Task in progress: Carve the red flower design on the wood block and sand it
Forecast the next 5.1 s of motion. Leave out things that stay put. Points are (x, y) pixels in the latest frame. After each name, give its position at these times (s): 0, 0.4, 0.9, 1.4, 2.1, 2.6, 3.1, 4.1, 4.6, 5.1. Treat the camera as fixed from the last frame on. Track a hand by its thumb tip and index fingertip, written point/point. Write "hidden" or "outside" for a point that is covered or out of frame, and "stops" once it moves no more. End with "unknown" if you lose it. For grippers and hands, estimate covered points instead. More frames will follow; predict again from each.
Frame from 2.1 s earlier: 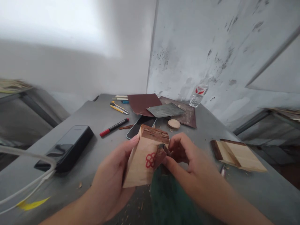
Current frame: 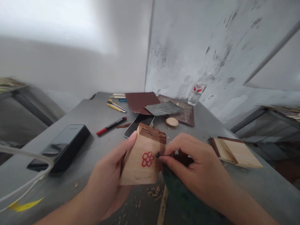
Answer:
wood block with red flower design: (143, 156) (142, 156) (143, 157) (143, 158) (144, 157) (149, 167) (154, 181) (152, 165) (149, 174) (148, 172)
green-backed sandpaper sheet: (180, 197) (169, 203) (162, 208) (171, 205) (180, 198) (181, 200) (180, 203) (157, 217) (169, 204) (169, 206)
right hand: (163, 160)/(164, 164) (158, 168)/(157, 172) (156, 168)/(158, 178) (159, 165)/(163, 176) (161, 159)/(167, 168) (164, 156)/(170, 165) (165, 156)/(171, 167) (154, 178)/(156, 191) (156, 169)/(158, 181) (157, 168)/(160, 181)

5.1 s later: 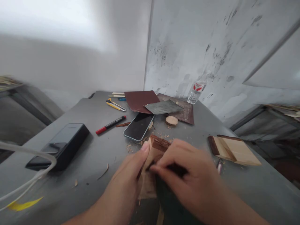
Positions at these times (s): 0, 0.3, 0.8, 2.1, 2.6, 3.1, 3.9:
wood block with red flower design: (149, 170) (151, 170) (150, 164) hidden (145, 154) (145, 154) (148, 158)
green-backed sandpaper sheet: (169, 203) (175, 199) (163, 205) (171, 203) (179, 197) (166, 206) (181, 202)
left hand: (157, 146)/(161, 161) (154, 145)/(162, 157) (154, 143)/(167, 153) unknown
right hand: (157, 166)/(160, 178) (159, 166)/(162, 177) (159, 165)/(161, 177) (159, 161)/(161, 173) (158, 160)/(162, 170) (154, 165)/(158, 178) (163, 159)/(167, 168)

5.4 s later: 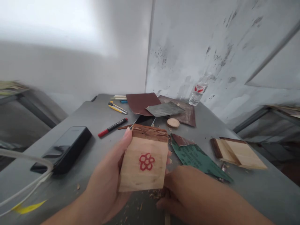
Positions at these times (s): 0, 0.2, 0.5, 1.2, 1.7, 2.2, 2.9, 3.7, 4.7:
wood block with red flower design: (145, 159) (142, 155) (138, 149) (140, 151) (140, 149) (143, 152) (147, 155) (149, 160) (139, 153)
wooden-handled carving knife: hidden hidden (177, 156) (176, 167) (180, 162) (189, 150) (183, 154) (172, 152) (183, 163)
left hand: (137, 131)/(158, 134) (131, 131)/(153, 130) (128, 125)/(148, 128) (132, 127)/(145, 130) (142, 124)/(157, 122) unknown

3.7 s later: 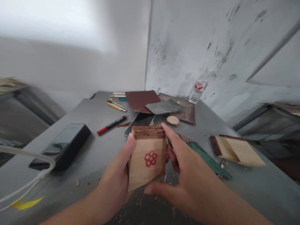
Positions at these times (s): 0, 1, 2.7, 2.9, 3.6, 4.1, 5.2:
wood block with red flower design: (148, 157) (138, 149) (147, 152) (148, 153) (145, 154) (145, 154) (142, 153)
wooden-handled carving knife: (172, 149) (183, 159) (182, 156) (183, 156) (182, 159) (182, 161) (182, 157)
left hand: (138, 135)/(160, 139) (127, 123)/(153, 124) (146, 134)/(152, 133) (151, 141)/(153, 137) (142, 139)/(162, 134) (143, 142)/(164, 137) (142, 132)/(163, 135)
right hand: (148, 184)/(163, 125) (168, 155)/(152, 145) (171, 150)/(169, 161) (173, 150)/(170, 162) (170, 153)/(173, 166) (170, 153)/(173, 167) (173, 155)/(167, 160)

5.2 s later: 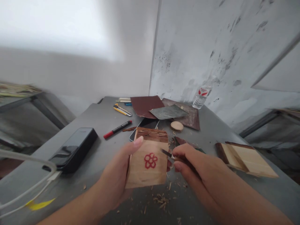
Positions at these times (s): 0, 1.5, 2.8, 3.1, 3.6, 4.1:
wood block with red flower design: (148, 159) (150, 161) hidden (153, 170) stops
wooden-handled carving knife: (187, 164) (192, 171) (186, 182) (187, 183) (189, 182) (189, 182)
left hand: (148, 138)/(168, 141) (152, 152)/(154, 145) unknown
right hand: (178, 161)/(172, 166) (180, 166)/(174, 176) (174, 175)/(175, 189) (174, 174)/(173, 191) (176, 177)/(176, 195) (178, 176)/(178, 193)

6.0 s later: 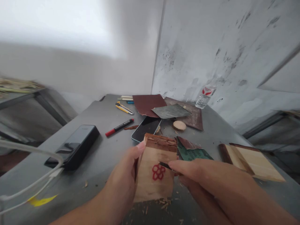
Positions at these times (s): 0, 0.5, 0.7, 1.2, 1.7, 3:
wood block with red flower design: (157, 168) (157, 172) (158, 176) (158, 174) (159, 176) (161, 179)
wooden-handled carving knife: hidden (178, 176) (177, 177) (174, 178) (172, 179) (175, 179)
left hand: (152, 145)/(164, 137) (153, 147)/(170, 151) (153, 148)/(170, 149) (152, 148)/(178, 148) (157, 149)/(172, 153) (159, 152)/(174, 152)

